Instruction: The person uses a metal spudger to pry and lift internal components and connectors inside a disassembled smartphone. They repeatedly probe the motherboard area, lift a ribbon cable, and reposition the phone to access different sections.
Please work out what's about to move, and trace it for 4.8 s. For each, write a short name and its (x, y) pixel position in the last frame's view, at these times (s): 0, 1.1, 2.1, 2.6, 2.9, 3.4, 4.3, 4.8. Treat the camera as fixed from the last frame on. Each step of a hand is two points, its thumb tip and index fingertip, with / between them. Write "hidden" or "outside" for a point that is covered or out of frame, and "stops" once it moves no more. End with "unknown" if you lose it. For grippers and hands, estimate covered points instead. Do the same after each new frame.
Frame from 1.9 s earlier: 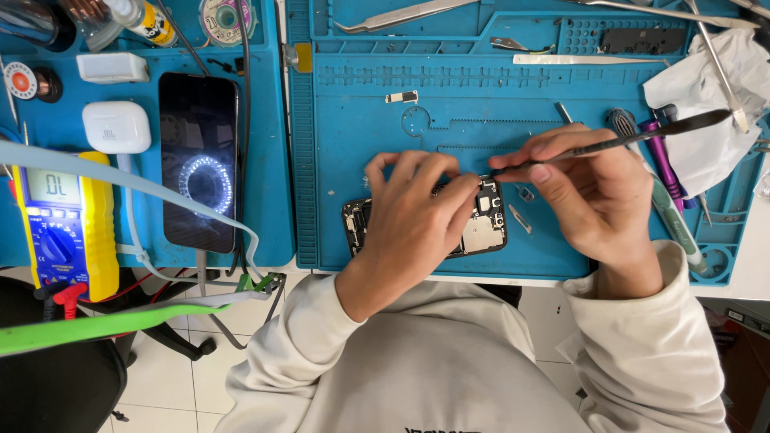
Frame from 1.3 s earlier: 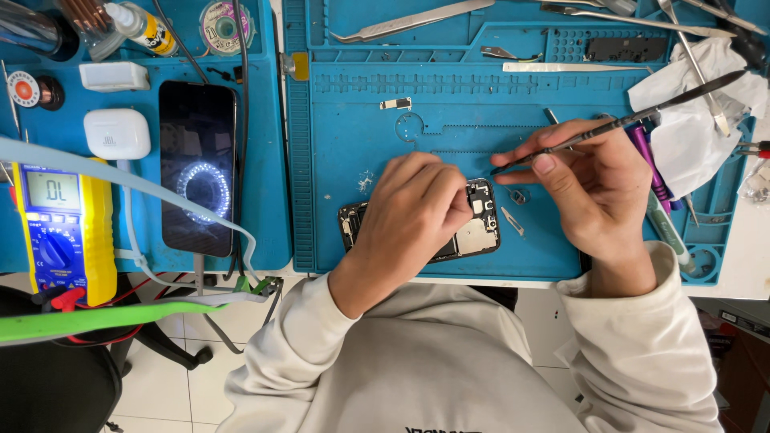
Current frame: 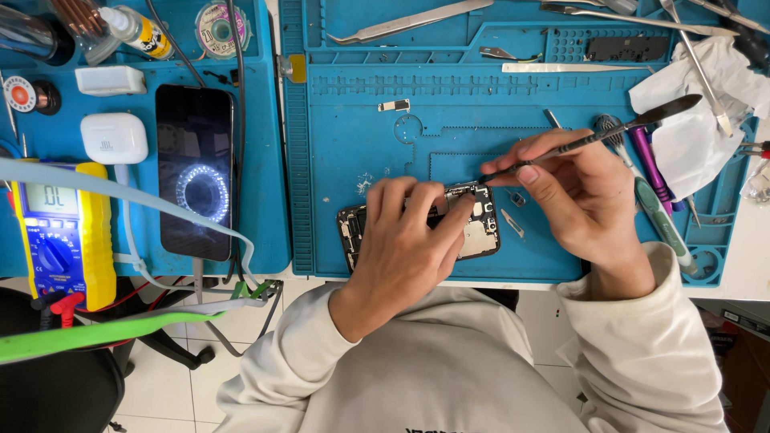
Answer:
double-ended metal spudger: (584, 142) (562, 149) (559, 149) (555, 163) (555, 165) (567, 156) (582, 159) (574, 150)
left hand: (455, 210)/(465, 203) (472, 243)/(470, 194) (466, 244)/(471, 193) (473, 237)/(458, 199) (488, 239)/(465, 192) (502, 268)/(465, 192) (495, 268)/(460, 195) (496, 267)/(462, 193)
right hand: (525, 173)/(523, 159) (517, 176)/(510, 163) (514, 178)/(511, 165) (513, 183)/(505, 171) (512, 187)/(505, 175) (524, 180)/(519, 166) (552, 171)/(572, 155) (549, 163)/(568, 149)

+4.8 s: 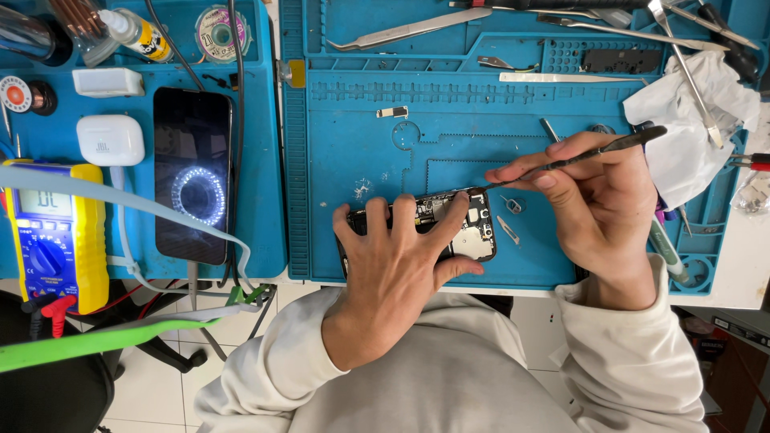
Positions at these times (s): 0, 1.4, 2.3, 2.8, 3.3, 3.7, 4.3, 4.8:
double-ended metal spudger: (568, 160) (507, 197) (511, 201) (500, 188) (508, 192) (515, 200) (493, 186) (521, 197)
left hand: (490, 274)/(458, 200) (489, 265)/(456, 201) (481, 205)/(479, 181) (479, 202)/(468, 194) (469, 198)/(472, 191) (488, 207)/(471, 195) (475, 203)/(445, 192) (451, 195)/(454, 184)
right hand: (543, 172)/(562, 158) (475, 208)/(485, 194) (476, 212)/(492, 194) (475, 209)/(485, 188) (486, 197)/(495, 188) (480, 208)/(495, 194) (487, 196)/(479, 186) (488, 194)/(494, 195)

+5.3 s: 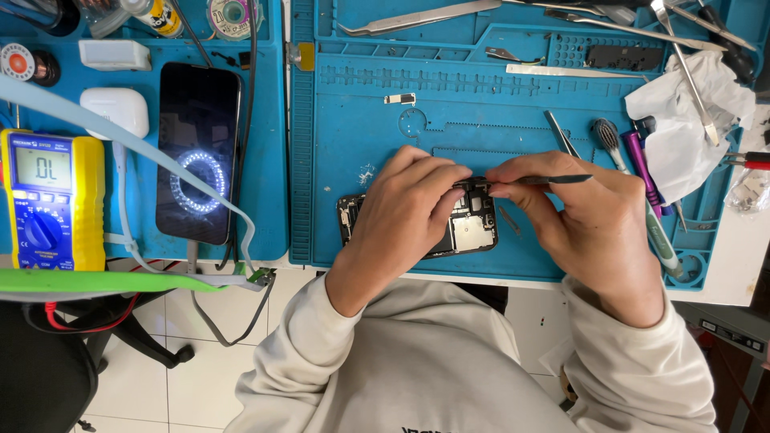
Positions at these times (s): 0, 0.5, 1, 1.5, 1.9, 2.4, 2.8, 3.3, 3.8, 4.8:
opened smartphone chassis: (417, 221) (417, 222) (416, 221) (416, 222) (416, 223) (416, 222) (415, 222) (415, 222) (415, 221) (468, 261)
double-ended metal spudger: (532, 180) (549, 184) (524, 198) (538, 162) (544, 170) (532, 171) (531, 190) (533, 189) (531, 120) (516, 143)
left hand: (460, 188)/(469, 174) (456, 187)/(456, 186) (458, 186)/(455, 185) (457, 187)/(457, 185) (457, 186)/(456, 187) (457, 188)/(456, 186) (457, 187)/(455, 187) (457, 188)/(455, 186) (464, 230)/(452, 178) (463, 264)/(449, 209)
right hand: (499, 183)/(501, 182) (504, 190)/(493, 186) (501, 185)/(483, 195) (495, 181)/(493, 182) (501, 182)/(486, 180) (500, 179)/(483, 181) (499, 186)/(483, 190) (493, 184)/(482, 185) (544, 184)/(540, 153) (517, 244)/(522, 196)

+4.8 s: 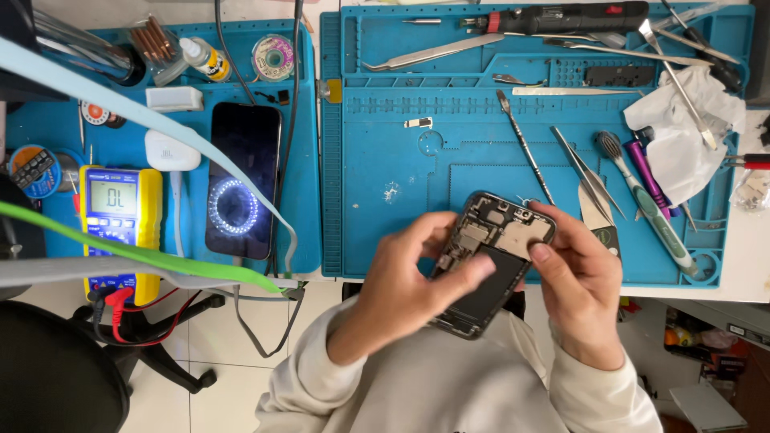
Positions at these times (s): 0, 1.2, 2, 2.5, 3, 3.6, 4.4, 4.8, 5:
opened smartphone chassis: (491, 265) (480, 291) (476, 290) (474, 293) (476, 295) (480, 296) (480, 306) stops
left hand: (488, 265)/(470, 218) (447, 243)/(431, 266) (460, 249)/(450, 264) (459, 257)/(453, 268) (462, 251)/(454, 263) (457, 247)/(464, 258) (450, 259)/(462, 261) (448, 248)/(433, 276) (445, 247)/(443, 269)
right hand: (535, 248)/(537, 204) (530, 257)/(521, 217) (519, 254)/(509, 217) (517, 260)/(506, 225) (519, 259)/(508, 225) (524, 267)/(513, 235) stops

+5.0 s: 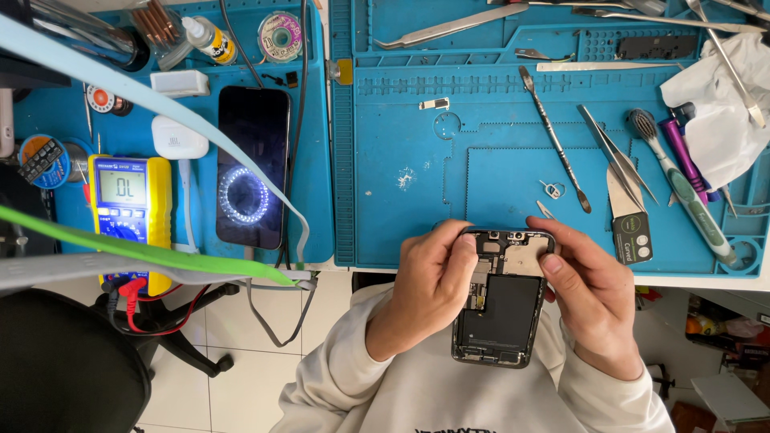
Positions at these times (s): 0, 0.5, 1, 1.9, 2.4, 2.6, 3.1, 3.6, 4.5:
opened smartphone chassis: (500, 296) (501, 293) (498, 293) (503, 300) (494, 292) (490, 270) (482, 231) (478, 234) (462, 216)
left hand: (464, 235)/(462, 259) (468, 236)/(488, 226) (469, 233)/(480, 232) (467, 230)/(474, 239) (467, 219)/(482, 211) (476, 239)/(458, 184) (496, 288)/(452, 189) (479, 284)/(444, 189) (446, 253)/(454, 180)
right hand: (548, 257)/(536, 221) (549, 253)/(536, 219) (547, 249)/(533, 216) (545, 246)/(528, 217) (536, 239)/(524, 212) (547, 224)/(535, 196) (538, 219)/(534, 188) (526, 228)/(528, 188) (557, 193)/(569, 180)

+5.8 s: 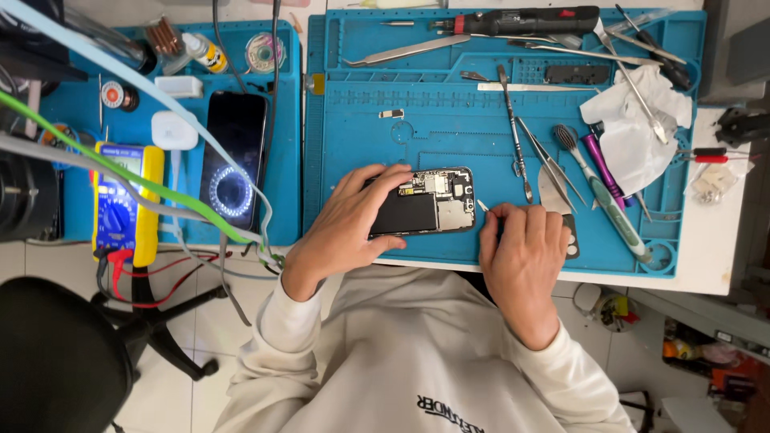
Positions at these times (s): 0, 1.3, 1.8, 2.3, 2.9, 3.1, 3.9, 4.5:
opened smartphone chassis: (416, 202) (427, 197) (417, 193) (426, 200) (435, 201) stops
straight pointed metal tweezers: (549, 160) (558, 147) (570, 149) (564, 147) stops
left hand: (403, 248)/(409, 180) (426, 231)/(407, 170) (409, 229)/(406, 167) (393, 238)/(375, 200) (408, 233)/(393, 199) (412, 202)/(398, 172) (444, 84)/(443, 100) (467, 95)/(466, 105)
right hand: (494, 213)/(501, 217) (565, 163)/(567, 148) (577, 166)/(581, 151) (577, 221)/(585, 179) (520, 201)/(528, 181) (509, 192)/(524, 178) (538, 186)/(538, 179) (538, 187)/(542, 182)

